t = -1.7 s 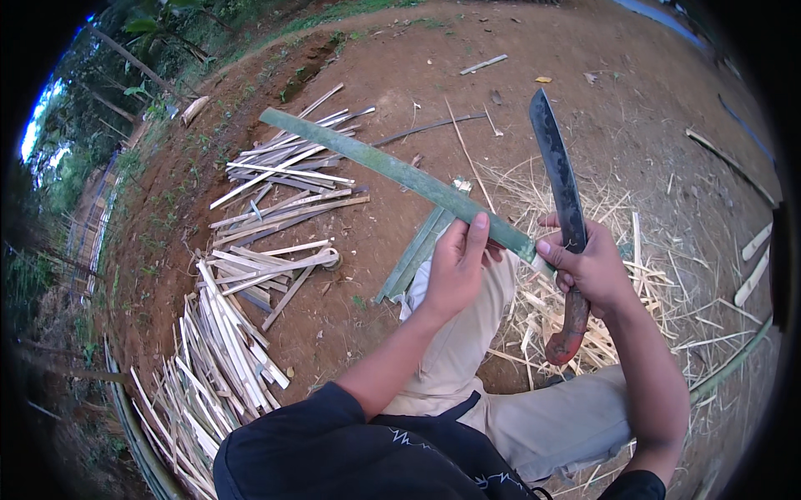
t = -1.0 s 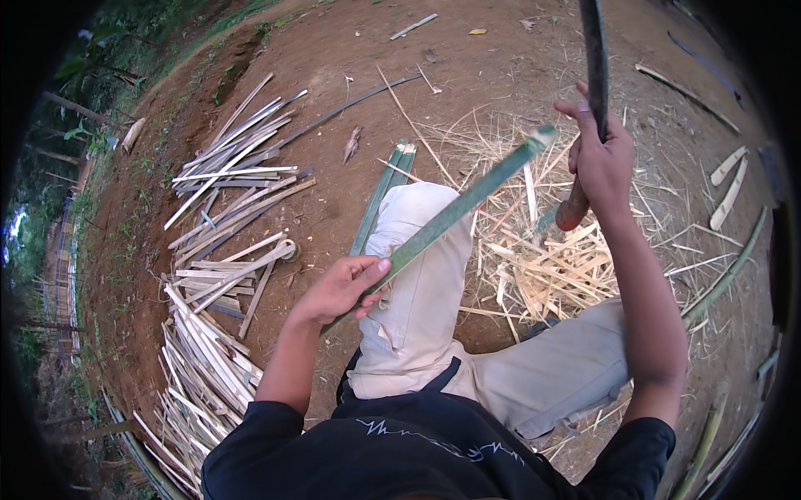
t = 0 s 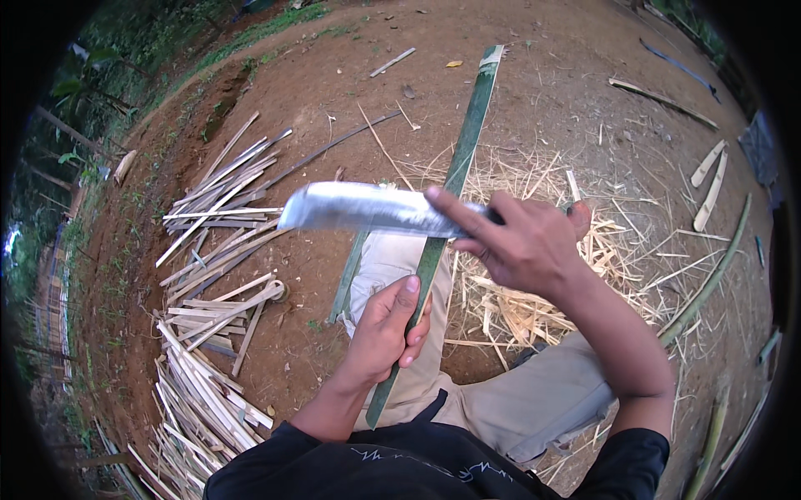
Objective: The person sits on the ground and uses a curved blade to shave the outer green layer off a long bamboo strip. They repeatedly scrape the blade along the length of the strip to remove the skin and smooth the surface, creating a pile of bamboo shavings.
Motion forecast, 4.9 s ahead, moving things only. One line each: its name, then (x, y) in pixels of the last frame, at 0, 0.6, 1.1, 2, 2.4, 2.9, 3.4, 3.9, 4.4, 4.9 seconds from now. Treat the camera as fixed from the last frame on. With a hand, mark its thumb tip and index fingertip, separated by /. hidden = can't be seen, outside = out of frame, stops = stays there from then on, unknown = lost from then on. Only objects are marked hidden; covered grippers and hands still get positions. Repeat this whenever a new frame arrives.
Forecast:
curved machete with wooden handle: (411, 212) (479, 103) (489, 111) (453, 159) (487, 110) (473, 129) (551, 96) (415, 234) (469, 128) (487, 120)
long flat bamboo strip, green on one side: (436, 244) (440, 238) (431, 240) (431, 261) (428, 263) (428, 266) (436, 244) (437, 251) (438, 263) (442, 273)
left hand: (410, 279)/(426, 314) (399, 298)/(410, 335) (392, 302)/(405, 336) (387, 319)/(397, 356) (384, 319)/(395, 356) (384, 325)/(394, 361) (400, 306)/(404, 341) (410, 314)/(412, 350) (410, 330)/(406, 364) (410, 334)/(405, 367)
right hand: (464, 233)/(440, 183) (511, 166)/(500, 117) (519, 172)/(510, 122) (501, 195)/(484, 145) (517, 154)/(508, 106) (515, 176)/(501, 132) (553, 133)/(559, 107) (459, 249)/(432, 199) (501, 180)/(489, 128) (506, 181)/(490, 135)

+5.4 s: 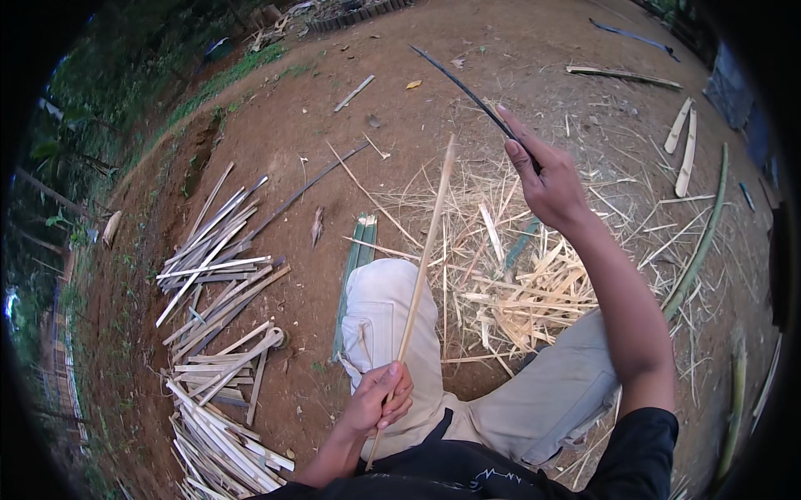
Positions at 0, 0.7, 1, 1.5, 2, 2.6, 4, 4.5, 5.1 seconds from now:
curved machete with wooden handle: (491, 114) (404, 189) (413, 189) (401, 220) (412, 178) (374, 279) (387, 247) (388, 219) (376, 280)
long flat bamboo strip, green on one side: (416, 300) (417, 295) (418, 297) (416, 305) (425, 288) (411, 264) (412, 294) (406, 298) (411, 284)
left hand: (391, 365)/(397, 396) (394, 344)/(412, 387) (395, 347)/(412, 393) (392, 359)/(406, 402) (383, 377)/(405, 417) (392, 316)/(429, 326) (398, 360)/(421, 377) (390, 364)/(414, 381) (390, 344)/(418, 367)
right hand: (509, 148)/(504, 108) (441, 230)/(416, 187) (452, 223)/(427, 179) (446, 231)/(418, 193) (465, 209)/(448, 167) (425, 303)/(390, 257) (445, 249)/(416, 203) (447, 239)/(416, 199) (433, 287)/(400, 248)

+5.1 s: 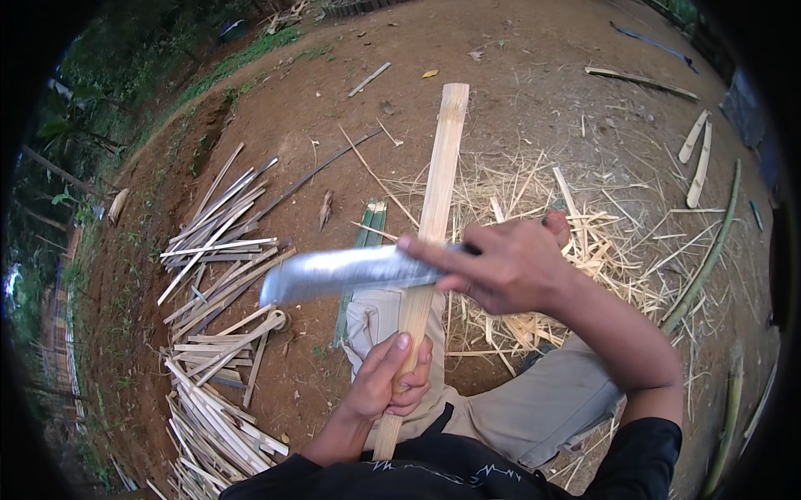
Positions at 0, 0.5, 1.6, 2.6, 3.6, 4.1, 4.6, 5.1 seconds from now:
curved machete with wooden handle: (388, 266) (405, 251) (407, 194) (438, 191) (402, 243) (399, 257) (463, 132) (407, 232)
long flat bamboo strip, green on one side: (423, 272) (422, 257) (427, 277) (424, 277) (426, 289) (415, 287) (418, 294) (421, 300)
left hand: (397, 334)/(424, 359) (400, 314)/(426, 343) (402, 334)/(425, 359) (400, 332)/(421, 359) (401, 344)/(418, 372) (394, 341)/(415, 364) unknown
right hand: (447, 278)/(415, 235) (453, 275)/(420, 227) (465, 234)/(437, 190) (488, 216)/(462, 174) (464, 232)/(438, 198) (451, 259)/(423, 219) (491, 186)/(474, 146) (458, 242)/(432, 203)

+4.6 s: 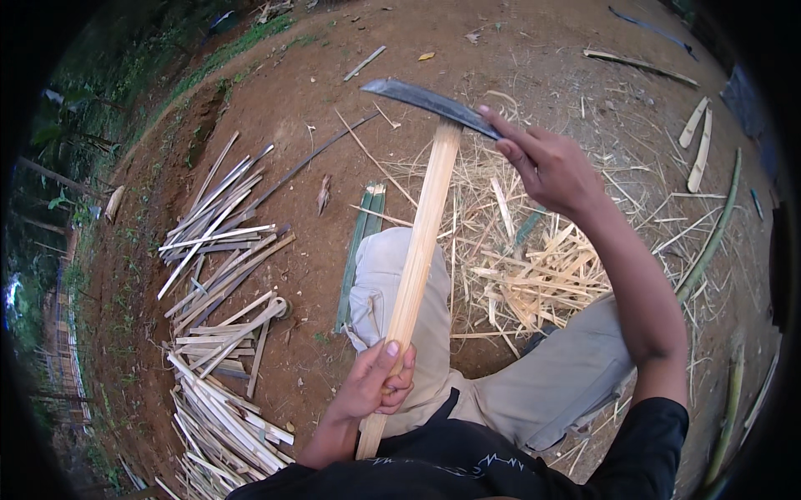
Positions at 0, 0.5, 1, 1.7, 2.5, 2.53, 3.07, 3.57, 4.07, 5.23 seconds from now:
curved machete with wooden handle: (459, 112) (405, 215) (514, 124) (461, 187) (484, 151) (488, 151) (374, 287) (387, 283) (406, 206) (504, 102)
long flat bamboo strip, green on one side: (418, 278) (421, 284) (392, 254) (372, 209) (395, 242) (397, 244) (408, 192) (425, 199) (422, 193) (446, 211)
right hand: (490, 166)/(471, 126) (457, 224)/(430, 185) (513, 135)/(519, 130) (439, 249)/(458, 227) (504, 202)/(504, 187) (505, 196)/(504, 184) (428, 304)/(384, 268) (427, 304)/(388, 264) (448, 246)/(413, 209) (529, 133)/(522, 100)

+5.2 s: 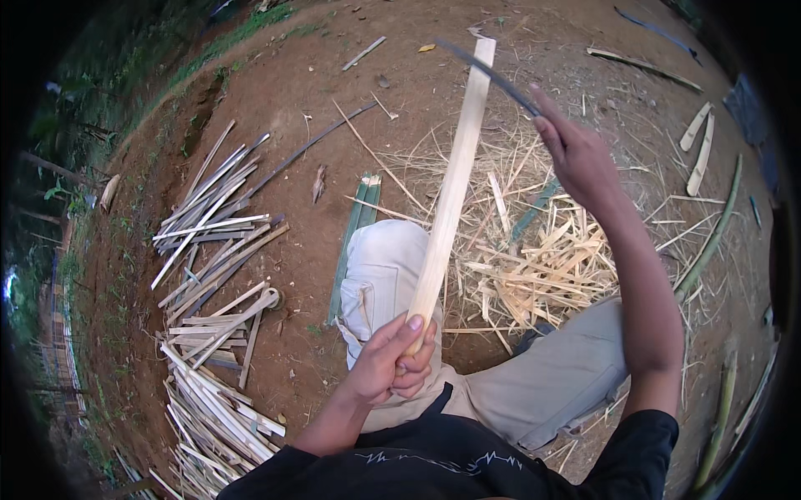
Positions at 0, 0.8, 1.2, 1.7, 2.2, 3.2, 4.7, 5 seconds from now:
curved machete with wooden handle: (516, 94) (390, 268) (409, 224) (408, 228) (565, 88) (423, 211) (413, 212) (403, 208)
long flat bamboo strip, green on one side: (451, 203) (437, 170) (432, 182) (442, 191) (458, 216) (437, 181) (440, 190) (440, 191)
left hand: (416, 312)/(433, 336) (421, 287)/(437, 311) (415, 276)/(433, 305) (420, 312)/(431, 340) (397, 352)/(406, 375) (415, 284)/(429, 307) (423, 297)/(428, 313) (422, 314)/(429, 329)
right hand: (540, 127)/(534, 93) (447, 277)/(414, 231) (460, 253)/(424, 203) (470, 215)/(444, 171) (561, 110)/(557, 85) (470, 236)/(434, 189) (457, 239)/(425, 197) (458, 234)/(428, 196)

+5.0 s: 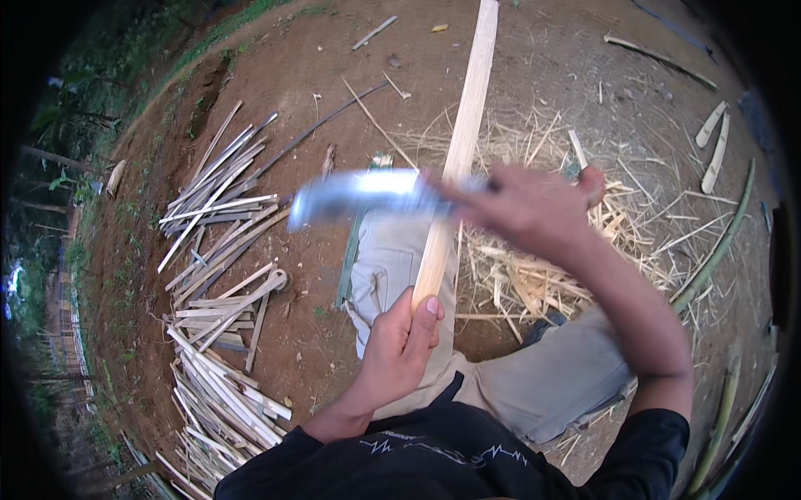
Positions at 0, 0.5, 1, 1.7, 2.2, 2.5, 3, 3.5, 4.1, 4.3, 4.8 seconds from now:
curved machete with wooden handle: (417, 192) (420, 199) (420, 181) (461, 121) (417, 175) (430, 158) (398, 242) (451, 134) (472, 115) (437, 145) (426, 188)
long flat bamboo strip, green on one side: (456, 175) (447, 183) (450, 175) (467, 194) (427, 175) (447, 176) (442, 183) (461, 204) (454, 202) (441, 200) (430, 205)
left hand: (435, 304)/(441, 320) (427, 303)/(434, 321) (425, 301)/(434, 321) (432, 308)/(438, 325) (420, 294)/(429, 313) (420, 305)/(427, 325) (414, 313)/(421, 331) (429, 327)/(436, 344) (418, 336)/(424, 356) (411, 332)/(419, 352) (402, 341)/(410, 361)
right hand: (474, 222)/(443, 180) (457, 247)/(427, 202) (458, 231)/(423, 190) (481, 197)/(457, 157) (469, 218)/(438, 173) (466, 208)/(436, 164) (454, 249)/(418, 208) (474, 200)/(449, 160) (482, 179)/(459, 135) (476, 189)/(449, 148) (481, 190)/(460, 152)

